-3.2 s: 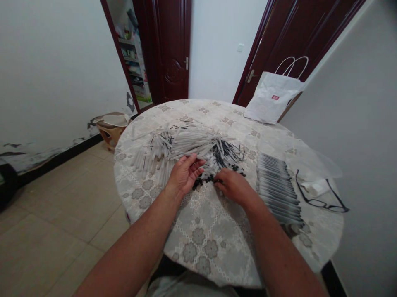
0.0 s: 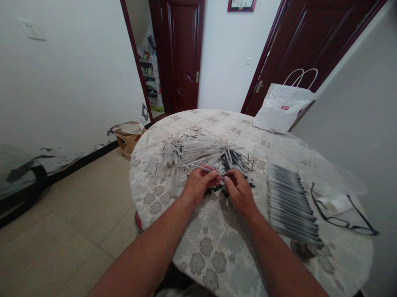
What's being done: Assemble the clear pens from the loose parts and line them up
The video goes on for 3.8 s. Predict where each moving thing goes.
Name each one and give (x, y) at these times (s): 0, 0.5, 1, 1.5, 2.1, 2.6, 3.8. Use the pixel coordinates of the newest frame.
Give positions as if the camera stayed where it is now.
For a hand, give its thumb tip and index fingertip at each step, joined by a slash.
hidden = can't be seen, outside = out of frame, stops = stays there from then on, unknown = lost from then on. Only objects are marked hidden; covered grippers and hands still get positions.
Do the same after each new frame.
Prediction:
clear pen barrel: (206, 169) (207, 170) (207, 167) (230, 162) (229, 163) (214, 169) (209, 172)
left hand: (219, 172)/(214, 171) (218, 173)/(215, 172) (219, 171)/(217, 173) (214, 185)/(213, 178) (206, 169)/(206, 167) (195, 161)/(194, 159) (197, 159)/(195, 158)

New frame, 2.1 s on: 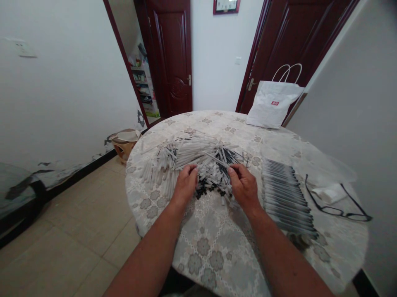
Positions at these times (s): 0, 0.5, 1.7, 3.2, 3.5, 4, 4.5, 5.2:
clear pen barrel: (221, 163) (206, 170) (202, 173) (293, 215) hidden hidden hidden hidden
clear pen cap: (194, 167) (187, 164) (189, 164) hidden hidden hidden hidden hidden
left hand: (199, 170)/(199, 169) (188, 164)/(187, 161) (189, 161)/(188, 161) (189, 163)/(188, 162) (189, 163)/(189, 163) (192, 164)/(192, 165) (171, 178)/(173, 177) (176, 195)/(170, 196)
right hand: (230, 170)/(228, 169) (221, 177)/(220, 176) (213, 179)/(211, 183) (306, 219)/(297, 217) (269, 197)/(263, 195) (234, 185)/(238, 188) (237, 182)/(240, 185) (240, 178)/(239, 177)

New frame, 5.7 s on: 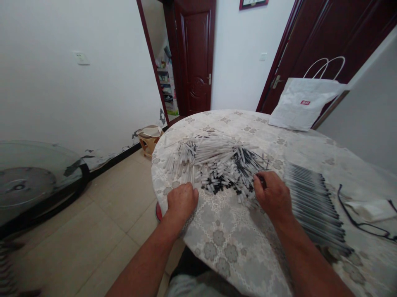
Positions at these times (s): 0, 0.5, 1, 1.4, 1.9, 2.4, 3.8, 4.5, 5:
clear pen barrel: (189, 178) (222, 196) (237, 187) (209, 165) (208, 162) (210, 165) (211, 163) (215, 165) (217, 168)
black ink refill: (249, 171) (234, 170) (236, 179) (242, 172) (235, 172) (234, 175) hidden hidden hidden
left hand: (194, 190)/(189, 194) (228, 190)/(223, 195) (243, 195)/(242, 198) (214, 162)/(214, 161) (215, 162)/(214, 162) (226, 170)/(226, 169) (215, 164)/(215, 162) (221, 167)/(221, 165) (224, 168)/(224, 167)
right hand: (257, 177)/(256, 177) (249, 176)/(245, 175) (242, 180)/(240, 180) (253, 176)/(249, 181) (249, 178)/(247, 183) (244, 180)/(242, 179) (239, 190)/(236, 191) (241, 190)/(240, 191) (242, 182)/(241, 182)

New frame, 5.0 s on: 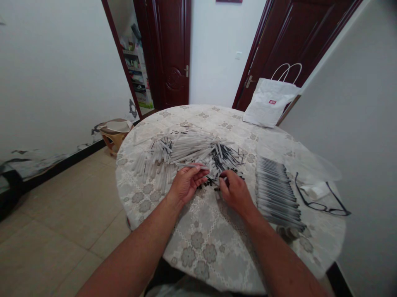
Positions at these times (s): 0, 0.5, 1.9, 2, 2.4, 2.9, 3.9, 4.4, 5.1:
clear pen barrel: (195, 167) (202, 171) (200, 170) (199, 169) (199, 170) (199, 170) (215, 169) (238, 159) (225, 163)
left hand: (202, 167)/(202, 166) (209, 173)/(209, 171) (212, 176)/(212, 174) (211, 175)/(211, 173) (212, 176)/(212, 173) (211, 175)/(212, 173) (219, 184)/(219, 185) (216, 197)/(216, 196) (205, 171)/(202, 167)
right hand: (221, 180)/(220, 179) (218, 178)/(218, 175) (223, 177)/(220, 189) (221, 179)/(219, 179) (223, 178)/(219, 184) (221, 179)/(220, 178) (228, 178)/(223, 175) (245, 169)/(242, 165) (235, 175)/(232, 171)

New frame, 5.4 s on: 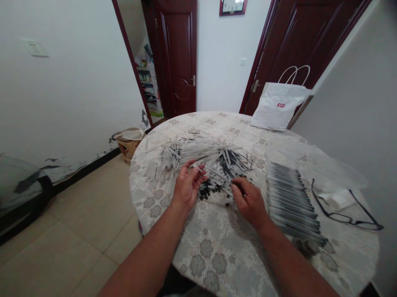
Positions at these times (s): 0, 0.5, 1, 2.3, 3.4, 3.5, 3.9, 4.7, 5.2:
clear pen barrel: (220, 176) (215, 179) (213, 178) (292, 206) hidden hidden hidden hidden hidden
left hand: (199, 168)/(195, 163) (201, 169)/(199, 167) (202, 169)/(202, 168) (211, 173)/(210, 175) (193, 166)/(194, 169) (192, 166)/(193, 169) (197, 169)/(198, 173) (176, 199)/(174, 198) (171, 207)/(171, 206)
right hand: (233, 187)/(230, 185) (228, 188)/(225, 186) (225, 188)/(223, 188) (290, 209)/(285, 207) (239, 190)/(238, 188) (234, 185)/(236, 183) (235, 182)/(237, 185) (242, 179)/(241, 179) (242, 180)/(241, 181)

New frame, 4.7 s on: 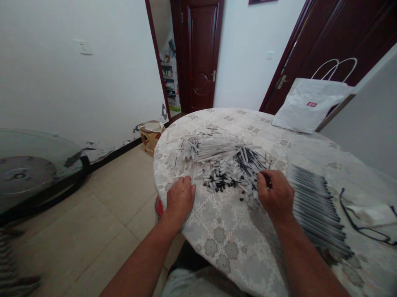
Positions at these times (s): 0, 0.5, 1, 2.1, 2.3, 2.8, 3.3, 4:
clear pen barrel: (189, 173) (189, 177) (217, 156) (229, 171) (229, 171) (220, 163) (222, 166) (226, 169)
black ink refill: (254, 169) (255, 168) (259, 167) (240, 181) hidden hidden hidden hidden
left hand: (193, 186)/(191, 186) (190, 191)/(190, 190) (220, 158)/(216, 158) (236, 175)/(236, 175) (235, 175)/(236, 175) (226, 165)/(225, 164) (230, 169)/(229, 166) (234, 173)/(233, 170)
right hand: (261, 175)/(259, 175) (261, 176)/(259, 177) (268, 174)/(262, 177) (239, 183)/(240, 187) (245, 180)/(243, 187) (244, 190)/(243, 190) (246, 177)/(246, 175) (244, 177)/(243, 175)

